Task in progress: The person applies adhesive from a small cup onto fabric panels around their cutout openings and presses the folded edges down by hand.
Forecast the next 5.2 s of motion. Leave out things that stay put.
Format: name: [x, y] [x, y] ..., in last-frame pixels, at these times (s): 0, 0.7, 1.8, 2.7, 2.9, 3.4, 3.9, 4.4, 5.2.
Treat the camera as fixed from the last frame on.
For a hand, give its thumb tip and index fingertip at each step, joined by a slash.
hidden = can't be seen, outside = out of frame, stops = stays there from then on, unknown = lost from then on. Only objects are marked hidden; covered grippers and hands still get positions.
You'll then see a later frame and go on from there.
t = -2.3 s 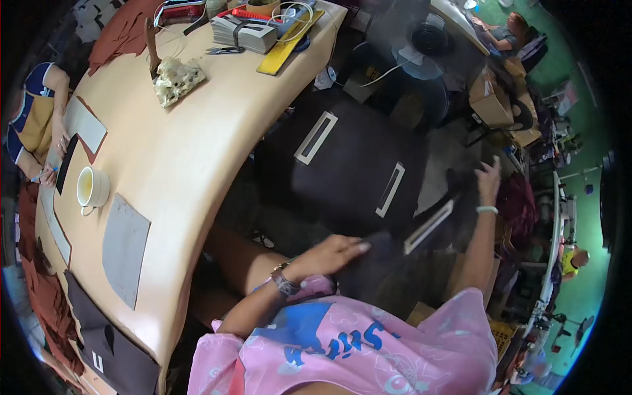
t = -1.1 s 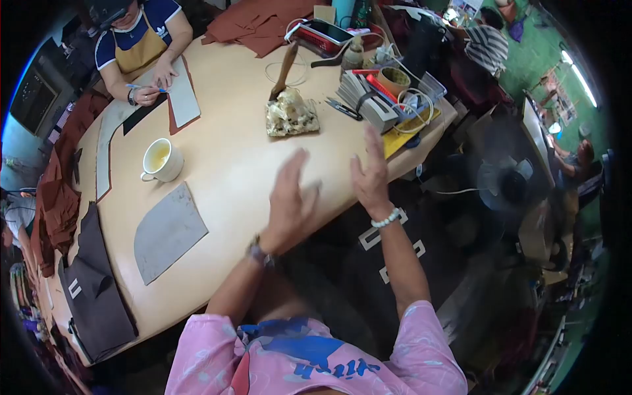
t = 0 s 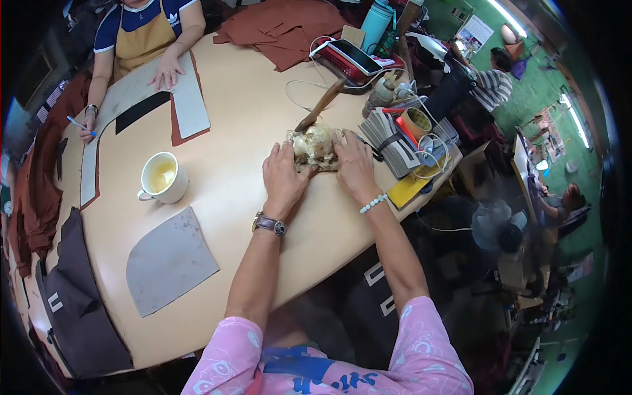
dark fabric panel with white-framed slot: [77, 304] [77, 304] [77, 319] [89, 309] [87, 310] [94, 327] [148, 325] [140, 319] [178, 303]
left hand: [313, 168]/[292, 144] [296, 183]/[246, 146] [90, 277]/[75, 269] [59, 299]/[65, 287] [67, 309]/[73, 294] [101, 311]/[115, 291] [49, 296]/[44, 304] [41, 306]/[40, 308] [153, 294]/[129, 263]
right hand: [343, 161]/[334, 135] [332, 241]/[337, 213] [159, 322]/[146, 295] [157, 324]/[144, 295] [145, 331]/[132, 299] [118, 308]/[114, 270] [192, 287]/[199, 254] [179, 284]/[191, 254] [238, 235]/[256, 199]

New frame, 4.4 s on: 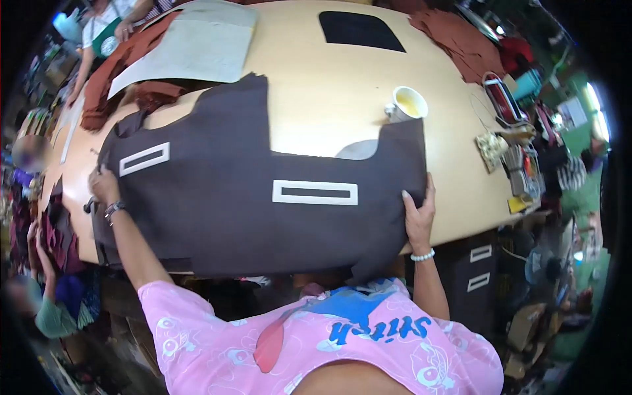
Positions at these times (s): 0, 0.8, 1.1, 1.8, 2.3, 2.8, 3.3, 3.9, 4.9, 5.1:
dark fabric panel with white-framed slot: [311, 215] [384, 211] [398, 209] [405, 205] [409, 212] [415, 206] [415, 201] [409, 204] stops
left hand: [103, 164]/[97, 167] [366, 192]/[343, 154] [390, 189]/[368, 154] [383, 168]/[375, 146] [368, 174]/[371, 164] [396, 200]/[388, 165] stops
right hand: [407, 193]/[428, 174] [453, 178]/[471, 162] [466, 178]/[482, 162] [466, 161]/[481, 144] [469, 167]/[481, 151] [462, 166]/[482, 142] [488, 190]/[510, 180] [393, 114]/[410, 80] [399, 126]/[413, 111] [411, 92]/[422, 93]

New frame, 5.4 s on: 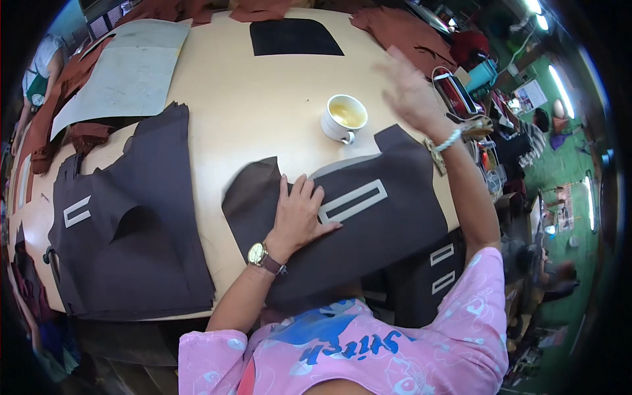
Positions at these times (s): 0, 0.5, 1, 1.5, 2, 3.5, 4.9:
dark fabric panel with white-framed slot: [354, 227] [354, 227] [354, 227] [354, 227] [354, 227] [354, 227] [385, 228]
left hand: [337, 225]/[319, 191] [338, 225]/[321, 193] [338, 224]/[322, 192] [337, 225]/[322, 191] [336, 219]/[324, 189] [304, 185]/[304, 168] [236, 210]/[231, 202]
right hand: [388, 86]/[377, 71] [404, 209]/[386, 191] [388, 208]/[384, 188] [388, 205]/[377, 182] [387, 205]/[374, 183] [350, 223]/[337, 199] [449, 143]/[463, 128]

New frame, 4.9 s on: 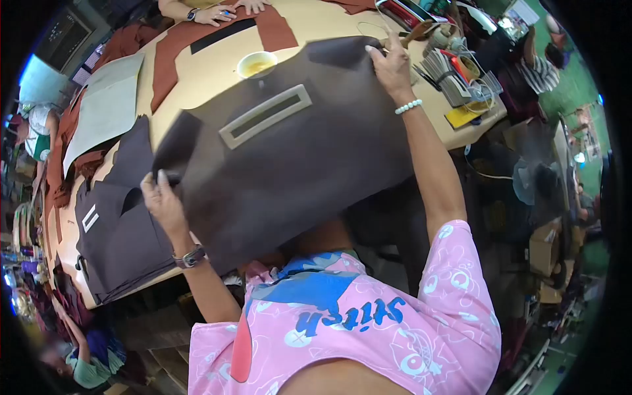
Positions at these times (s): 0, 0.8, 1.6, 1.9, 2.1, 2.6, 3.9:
dark fabric panel with white-framed slot: [281, 153] [453, 271] [461, 266] [459, 261] [452, 261] stops
dark fabric panel with white-framed slot: [118, 232] [118, 232] [118, 232] [118, 232] [118, 232] [118, 232] [155, 222]
left hand: [159, 172]/[159, 169] [392, 270]/[415, 254] [406, 278]/[419, 252] [401, 275]/[410, 245] [395, 274]/[397, 243] [390, 251]/[386, 219] [228, 219]/[227, 200]
right hand: [367, 49]/[382, 28] [492, 292]/[508, 279] [497, 228]/[509, 221] [488, 219]/[500, 211] [484, 222]/[498, 215] [450, 166]/[467, 149] [212, 171]/[220, 130]

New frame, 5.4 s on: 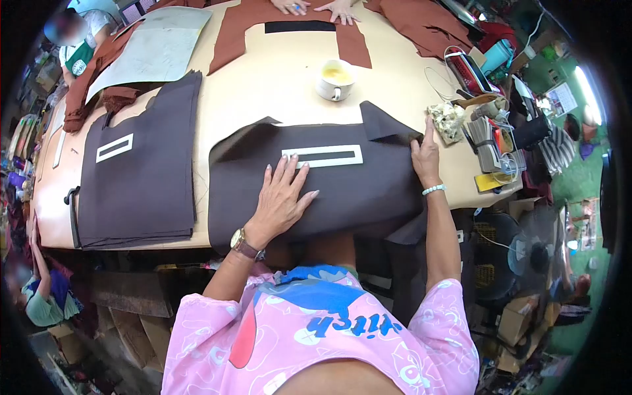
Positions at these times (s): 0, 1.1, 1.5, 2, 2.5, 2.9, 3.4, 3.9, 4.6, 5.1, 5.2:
right hand: [414, 139]/[434, 115] [311, 95]/[340, 85] [313, 65]/[335, 68] [364, 112]/[353, 101] [373, 177]/[357, 153] [363, 177]/[364, 154] [371, 170]/[364, 144] [339, 175]/[329, 148] [305, 178]/[290, 153] [319, 186]/[288, 175] [333, 187]/[297, 183]

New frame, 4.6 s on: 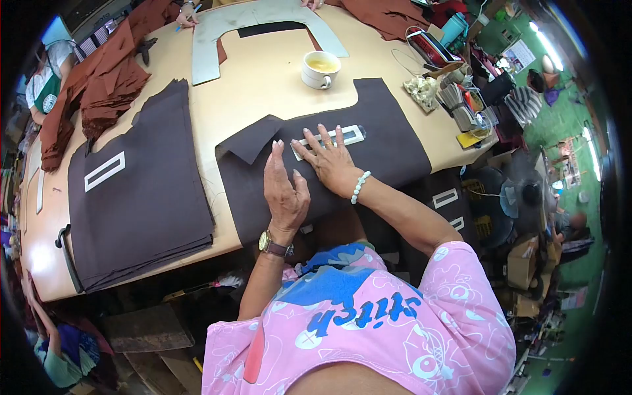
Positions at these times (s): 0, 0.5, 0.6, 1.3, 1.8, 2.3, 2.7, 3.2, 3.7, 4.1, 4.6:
dark fabric panel with white-framed slot: [324, 168] [324, 168] [324, 168] [328, 161] [336, 160] [331, 163] [397, 195] [466, 296] [439, 243] [441, 214] [437, 209]
left hand: [292, 174]/[276, 142] [282, 171]/[252, 145] [281, 170]/[252, 144] [253, 149]/[236, 141] [245, 142]/[230, 123] [225, 164]/[211, 140] [341, 172]/[338, 151] [445, 268]/[465, 257] [406, 231]/[420, 206] [396, 202]/[402, 182] [387, 224]/[382, 204]
right hand: [313, 162]/[295, 141] [329, 166]/[298, 161] [342, 164]/[308, 167] [398, 123]/[403, 105] [396, 98]/[409, 80] [408, 109]/[419, 90] [463, 190]/[476, 176] [511, 288]/[523, 279] [482, 220]/[492, 212] [479, 185]/[489, 178] [466, 179]/[485, 180]

